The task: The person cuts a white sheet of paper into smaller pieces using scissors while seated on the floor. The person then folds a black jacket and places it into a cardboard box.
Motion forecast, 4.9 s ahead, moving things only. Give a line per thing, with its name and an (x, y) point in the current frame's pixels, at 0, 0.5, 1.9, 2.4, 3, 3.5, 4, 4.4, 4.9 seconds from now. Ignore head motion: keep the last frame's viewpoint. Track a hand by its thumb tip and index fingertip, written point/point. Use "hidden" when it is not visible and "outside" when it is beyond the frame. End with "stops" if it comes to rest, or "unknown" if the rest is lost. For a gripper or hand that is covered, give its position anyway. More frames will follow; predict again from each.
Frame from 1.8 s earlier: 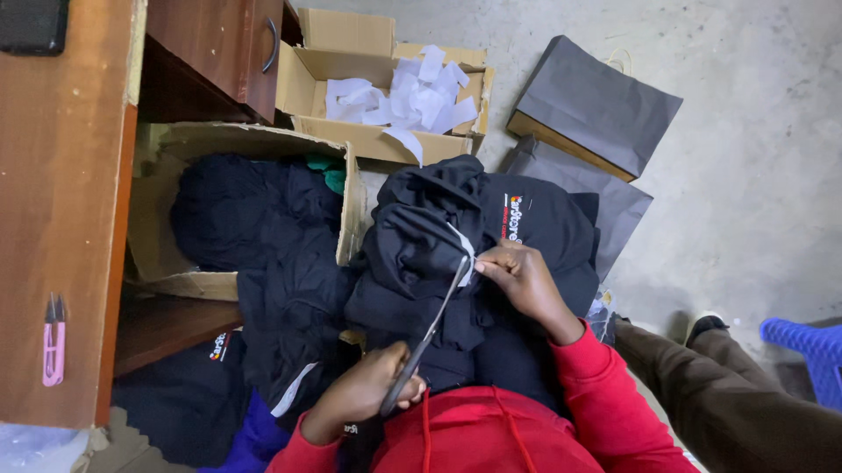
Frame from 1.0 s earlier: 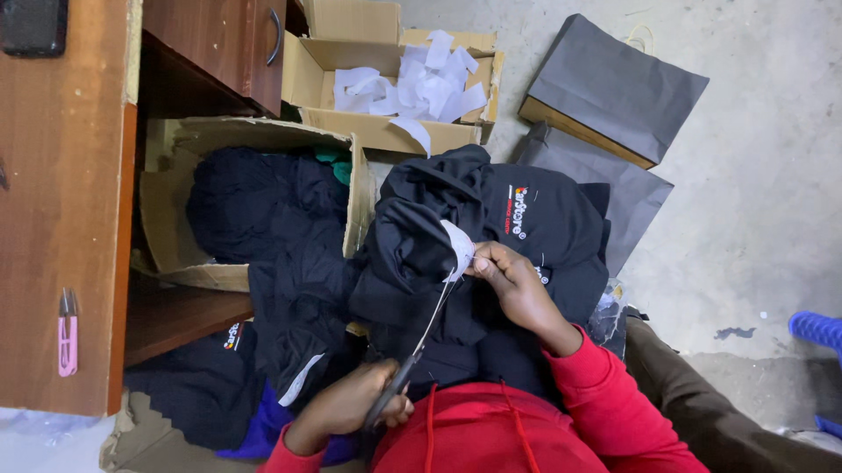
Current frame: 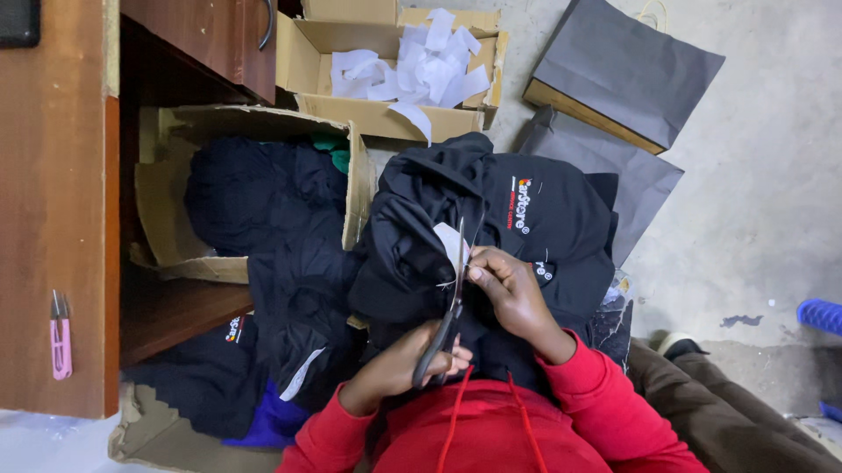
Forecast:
large black-handled scissors: (453, 309) (455, 299) (555, 289) (506, 270) (373, 233) (231, 320) (308, 265) (409, 245) (375, 259)
black logo shirt: (418, 236) (419, 235) (435, 245) (422, 243) (430, 223) (304, 303) stops
black logo shirt: (555, 210) (555, 210) (555, 210) (555, 210) (555, 210) (555, 210) (555, 210) (488, 229) (482, 251)
left hand: (454, 370)/(460, 352) (460, 356)/(462, 343) (539, 326)/(529, 313) (510, 296)/(496, 281) (392, 243)/(368, 225) (241, 367)/(231, 366) (335, 307)/(321, 298) (432, 300)/(419, 283) (424, 301)/(401, 292)
right hand: (471, 277)/(472, 288) (469, 279)/(468, 291) (487, 253)/(488, 257) (484, 251)/(488, 259) (508, 252)/(506, 255) (476, 163)/(471, 188) (461, 78)/(484, 46) (595, 205)/(596, 208) (458, 353)/(460, 353)

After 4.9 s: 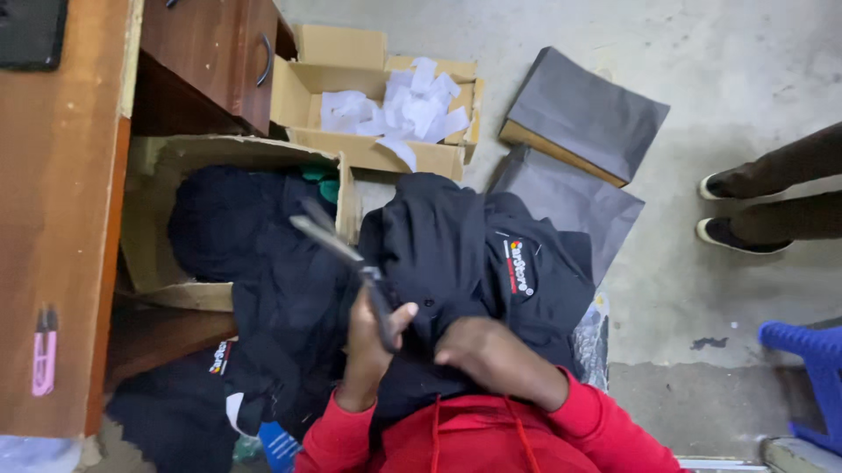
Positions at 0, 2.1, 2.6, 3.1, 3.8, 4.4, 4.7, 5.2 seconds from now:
large black-handled scissors: (367, 273) (348, 264) (399, 249) (412, 257) (448, 314) (468, 332) (475, 332) (477, 311)
black logo shirt: (467, 263) (436, 259) (427, 258) (424, 264) (436, 255) (435, 257) (429, 260) (425, 260)
white backing paper sheet: hidden (505, 226) (488, 255) (466, 261) (531, 245) (520, 250) (521, 259) (505, 276)
left hand: (413, 313)/(392, 305) (369, 294)/(380, 278) (444, 301)/(430, 279) (456, 304)/(432, 288) (450, 373)/(436, 362) (455, 395)/(442, 376) (474, 388)/(456, 370) (479, 366)/(466, 348)
right hand: (448, 358)/(449, 360) (520, 234)/(512, 233) (523, 246)/(512, 240) (475, 311)/(498, 271) (525, 288)/(517, 282) (506, 298)/(499, 287) (500, 313)/(490, 303) (492, 335)/(482, 333)

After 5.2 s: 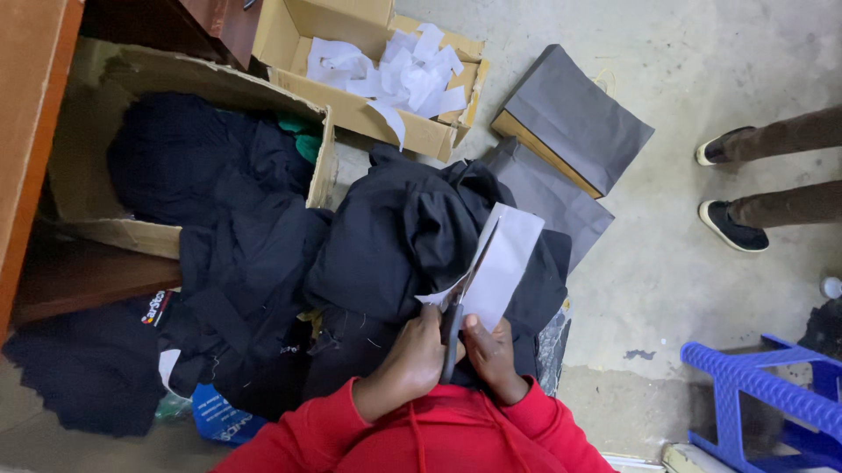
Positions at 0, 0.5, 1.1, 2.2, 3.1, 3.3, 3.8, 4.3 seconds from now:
large black-handled scissors: (459, 297) (454, 287) (419, 308) (441, 313) (422, 332) (427, 330) (438, 325) (429, 313)
black logo shirt: (414, 236) (414, 238) (434, 239) (431, 235) (433, 240) (431, 234) (425, 233) (423, 232)
white backing paper sheet: (497, 267) (510, 264) (490, 295) (501, 292) (524, 283) (519, 288) (499, 313) (480, 341)
left hand: (453, 352)/(441, 333) (431, 336)/(418, 319) (367, 334)/(369, 323) (411, 360)/(397, 340) (398, 381)/(390, 362) (398, 382)/(390, 361) (412, 376)/(404, 355) (384, 354)/(386, 341)
right hand: (474, 324)/(463, 320) (499, 304)/(495, 286) (497, 281)/(496, 291) (511, 303)/(517, 307) (517, 292)/(511, 297) (507, 300)/(503, 319) (489, 327)/(486, 332) (479, 355)/(467, 327)

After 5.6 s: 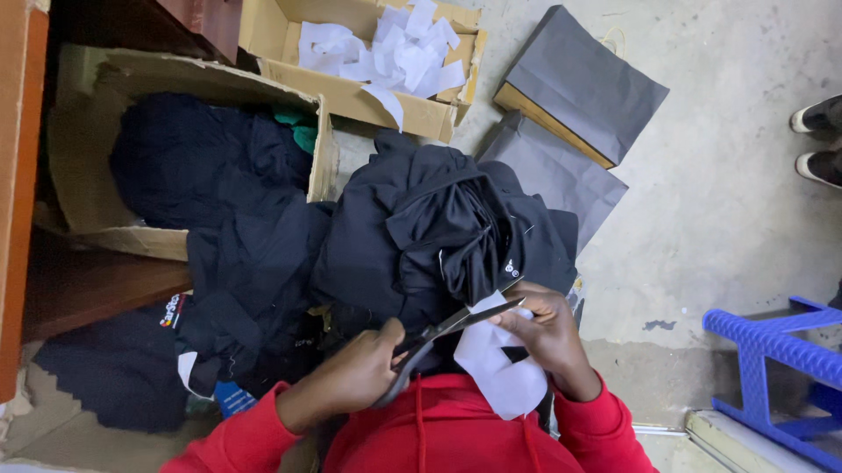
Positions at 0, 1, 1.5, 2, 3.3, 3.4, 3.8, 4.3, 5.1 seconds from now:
large black-handled scissors: (435, 332) (502, 216) outside (225, 252) (397, 236) (380, 226) (451, 241) (349, 188) (403, 218)
black logo shirt: (428, 230) (426, 212) (245, 318) (242, 294) stops
black logo shirt: hidden hidden (425, 228) (425, 228) (421, 225) (417, 226) (429, 255) (430, 233) (409, 211)
white backing paper sheet: (500, 361) (519, 348) (539, 286) (399, 62) (409, 65) stops
white backing paper sheet: hidden hidden hidden hidden (469, 288) (445, 293) hidden hidden (494, 231)
left hand: (413, 377)/(397, 360) (480, 238)/(468, 221) (144, 393)/(98, 370) (254, 300)/(239, 285) (434, 291)/(414, 271) (420, 292)/(408, 261) (466, 334)/(485, 281) (382, 231)/(361, 216) (443, 265)/(421, 250)
right hand: (492, 321)/(497, 328) (511, 304)/(514, 307) (531, 246)/(533, 244) (424, 45)/(423, 46) (449, 362)/(431, 316) (460, 347)/(433, 337) (434, 250)/(432, 211) (450, 319)/(448, 326) (535, 220)/(528, 226)

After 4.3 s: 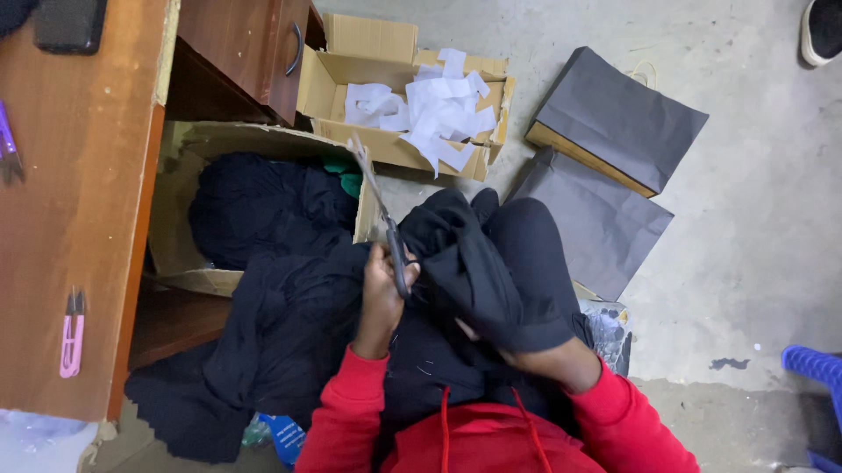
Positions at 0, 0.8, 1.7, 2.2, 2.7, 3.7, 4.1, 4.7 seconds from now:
large black-handled scissors: (391, 230) (440, 256) (503, 286) (448, 389) (474, 353) (487, 326) (484, 314) (456, 339)
black logo shirt: (467, 269) (446, 249) (452, 257) (459, 265) (457, 267) (450, 262) stops
white backing paper sheet: hidden (528, 265) (533, 274) (549, 261) (538, 277) (518, 305) (513, 303) (512, 328)
left hand: (421, 268)/(402, 254) (480, 299)/(458, 285) (519, 336)/(502, 313) (420, 434)/(414, 420) (459, 413)/(445, 399) (483, 377)/(467, 361) (477, 374)/(464, 356) (404, 378)/(411, 360)
right hand: (488, 352)/(486, 359) (568, 254)/(561, 260) (529, 298)/(518, 308) (551, 275)/(536, 276) (529, 304)/(517, 297) (504, 348)/(496, 345) (507, 337)/(494, 328) (528, 299)/(513, 330)

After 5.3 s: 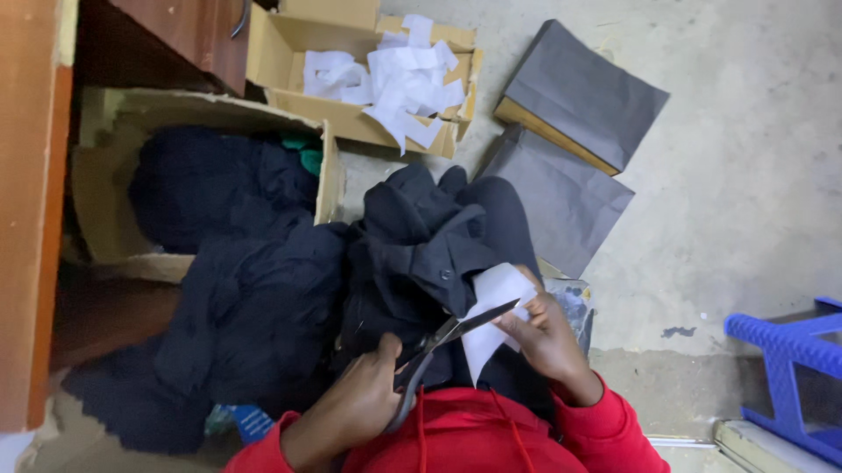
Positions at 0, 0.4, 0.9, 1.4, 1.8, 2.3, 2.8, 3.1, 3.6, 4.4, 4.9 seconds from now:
large black-handled scissors: (433, 342) (432, 344) (419, 345) (417, 349) (430, 349) (434, 338) (425, 329) (417, 332) (407, 356) (404, 329) (372, 260)
white backing paper sheet: (495, 313) (480, 325) (482, 343) (501, 293) (502, 309) (487, 327) (468, 346) (459, 324) (425, 339) (434, 339) (465, 165)
left hand: (414, 394)/(399, 375) (406, 394)/(398, 375) (366, 385)/(373, 369) (393, 397)/(384, 381) (409, 401)/(399, 381) (418, 384)/(404, 369) (382, 372)/(382, 362) (386, 381)/(380, 369) (393, 408)/(380, 396) (397, 383)/(384, 368) (396, 315)/(378, 300)
right hand: (499, 319)/(494, 320) (478, 334)/(477, 307) (492, 280)/(451, 303) (501, 305)/(493, 317) (497, 326)/(495, 326) (473, 354)/(467, 344) (527, 329)/(481, 329) (482, 327)/(483, 337) (458, 344)/(448, 346) (466, 329)/(455, 333) (494, 203)/(493, 173)

